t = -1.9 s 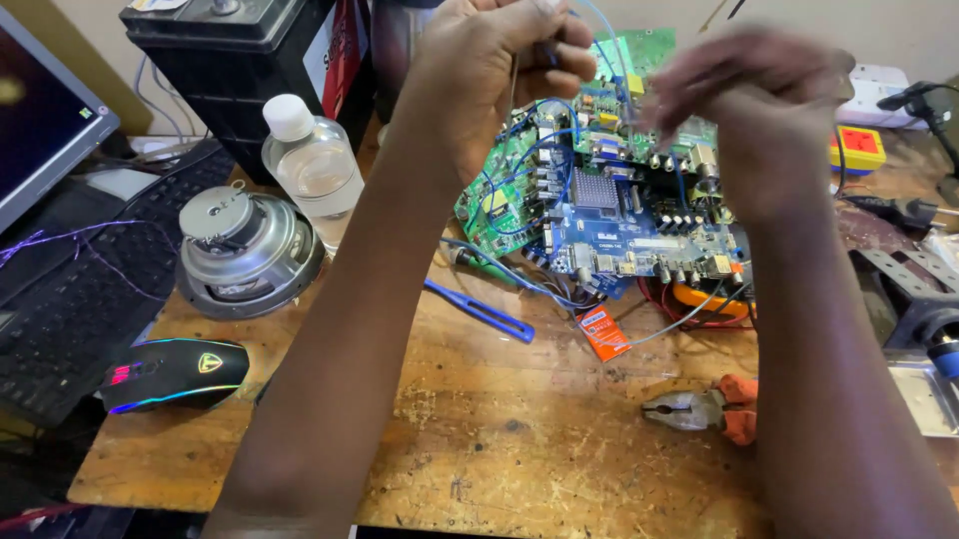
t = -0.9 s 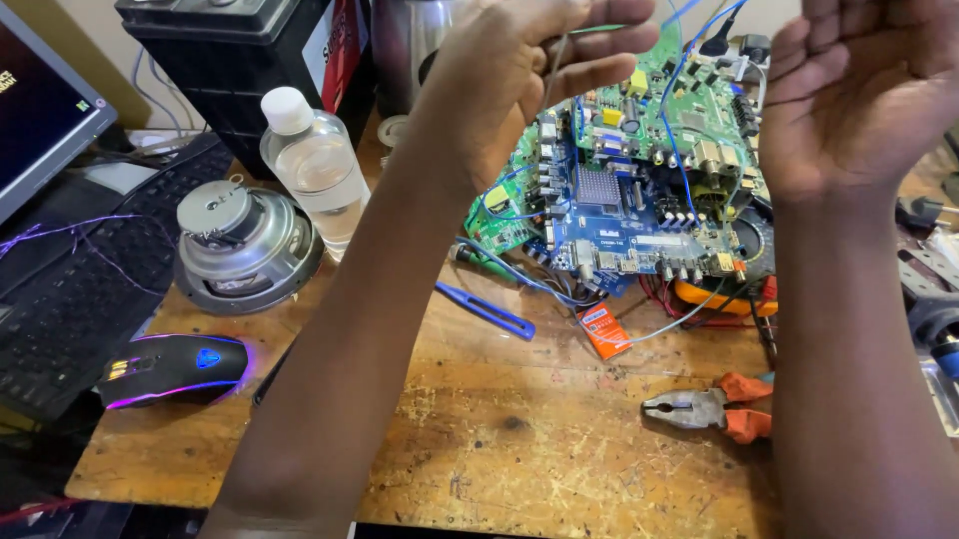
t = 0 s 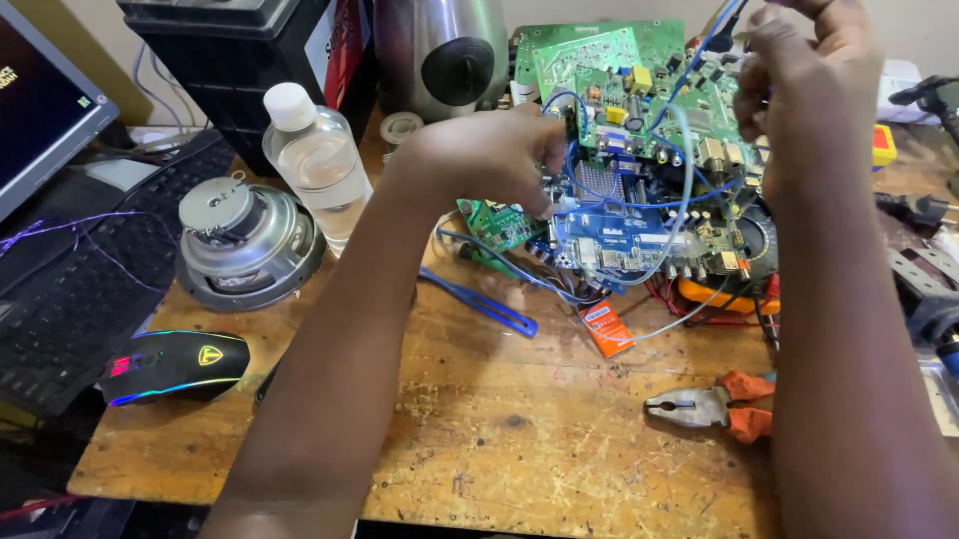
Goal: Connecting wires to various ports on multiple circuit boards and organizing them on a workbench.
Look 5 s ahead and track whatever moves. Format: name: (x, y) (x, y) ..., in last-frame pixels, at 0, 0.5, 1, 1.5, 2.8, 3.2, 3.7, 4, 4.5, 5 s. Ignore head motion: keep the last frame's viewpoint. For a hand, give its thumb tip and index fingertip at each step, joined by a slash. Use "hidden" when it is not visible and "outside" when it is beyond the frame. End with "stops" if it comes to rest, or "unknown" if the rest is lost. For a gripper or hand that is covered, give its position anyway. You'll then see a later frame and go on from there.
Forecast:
large green circuit board with black back plate: (659, 112) (659, 112) (659, 112) (659, 112) (627, 109) (786, 95) (729, 85) (673, 87) (778, 77) (789, 75)
blue wire: (692, 63) (573, 37) (714, 73) (817, 58) (636, 141) (719, 44) (724, 78) (644, 118) (675, 32) (660, 17)
grey wire: (686, 187) (686, 187) (686, 187) (686, 187) (668, 240) (733, 197) (735, 232) (733, 250) (753, 213) (760, 212)
left hand: (542, 218)/(554, 177) (511, 20)/(511, 53) (659, 11)/(728, 27) (594, 9)/outside (552, 152)/(548, 150) (471, 158)/(474, 180) (602, 99)/(615, 71) (639, 86)/(646, 80) (483, 117)/(476, 106) (492, 117)/(480, 91)
right hand: (757, 26)/(763, 13) (755, 56)/(716, 30) (587, 122)/(610, 101) outside/(777, 7) (628, 116)/(623, 86) outside (728, 48)/(724, 26) (660, 76)/(665, 38) outside/(816, 12) outside

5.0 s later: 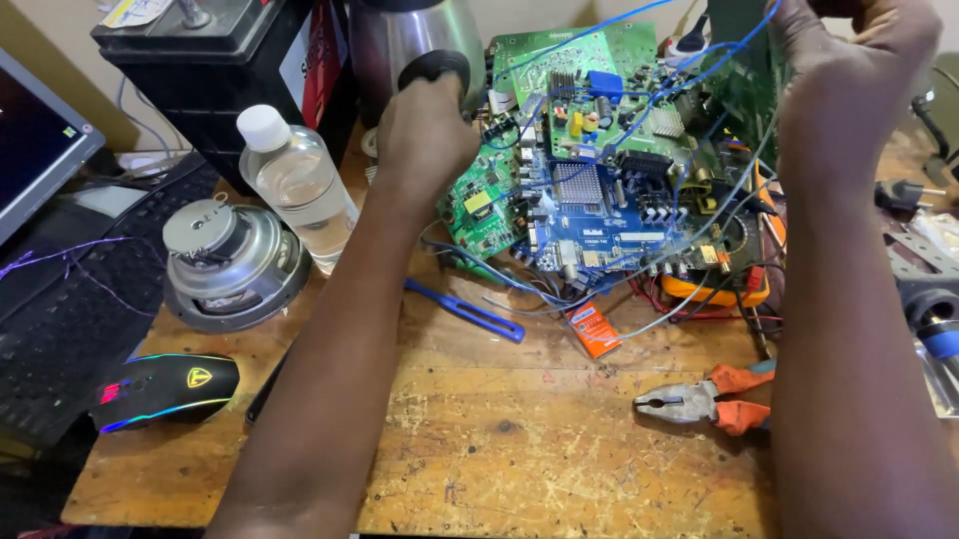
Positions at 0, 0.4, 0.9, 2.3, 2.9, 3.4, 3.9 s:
large green circuit board with black back plate: (743, 72) (706, 75) (653, 93) (787, 75) (661, 110) (767, 80) (737, 58)
blue wire: (622, 21) (663, 86) (640, 109) (750, 30) (599, 97) (522, 194) (422, 177)
green circuit board with blue block: (622, 123) (622, 123) (622, 123) (622, 123) (622, 123) (622, 123) (637, 137)
grey wire: (722, 207) (709, 216) (680, 244) (753, 235) (725, 260) (740, 239) (719, 259)
left hand: (467, 126)/(454, 101) (569, 122)/(602, 140) (562, 69)/(591, 26) (462, 152)/(473, 152) (562, 122)/(563, 137) (469, 203)/(445, 207) (610, 260)/(649, 192)
right hand: outside (703, 22)/(714, 26) (652, 73)/(645, 48) outside (658, 77)/(640, 57) outside outside

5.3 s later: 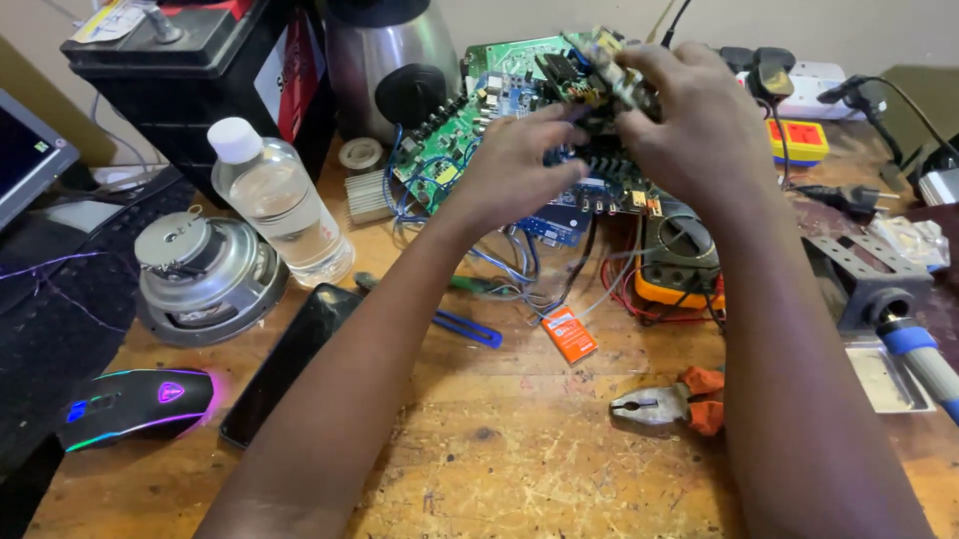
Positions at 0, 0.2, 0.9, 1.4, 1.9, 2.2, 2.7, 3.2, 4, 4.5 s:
large green circuit board with black back plate: (614, 75) (672, 33) (603, 44) (575, 55) (567, 125) (565, 143) (591, 133) (637, 104) (576, 86) (578, 83)
blue circuit board with silver heatsink: (566, 177) (563, 173) (516, 166) stops
green circuit board with blue block: (587, 97) (608, 101) hidden hidden hidden hidden hidden hidden hidden hidden
small green circuit board with yellow transformer: (444, 159) (431, 194) stops
left hand: (586, 166)/(592, 137) (559, 140)/(579, 125) (448, 32)/(477, 54) (457, 38)/outside (478, 68)/(489, 43) (506, 79)/(513, 62) (502, 38)/(515, 3) (522, 38)/(521, 18) (490, 69)/(477, 78) (477, 61)/(469, 73)
right hand: (629, 109)/(629, 50) (710, 21)/(710, 5) (739, 23)/(726, 34) (635, 125)/(635, 116) (728, 19)/(697, 15) (618, 72)/(611, 88) (594, 92)/(582, 96) (628, 72)/(597, 87) (655, 97)/(672, 8) (655, 97)/(666, 25)

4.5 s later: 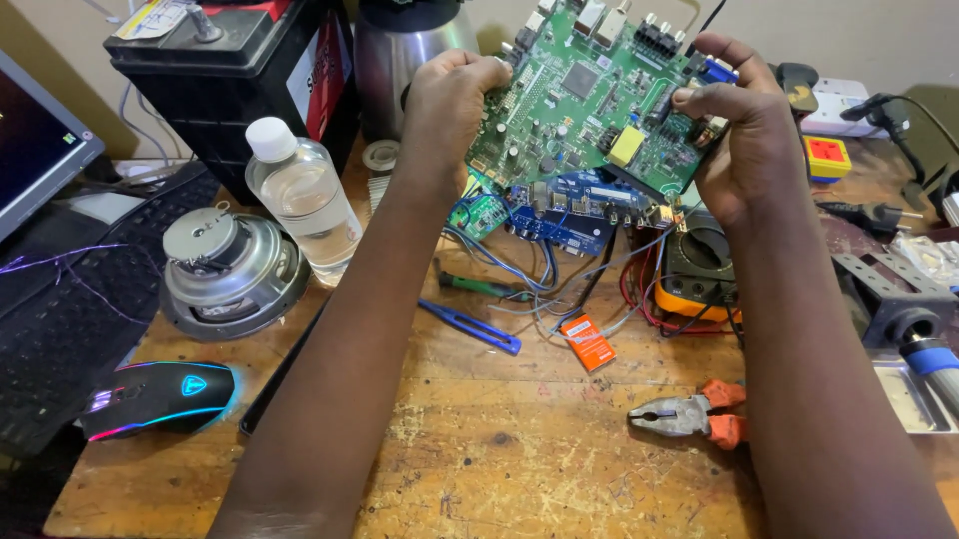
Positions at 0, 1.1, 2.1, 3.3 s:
left hand: (509, 74)/(500, 85) (510, 80)/(496, 89) (514, 87)/(503, 93) (555, 134)/(554, 84)

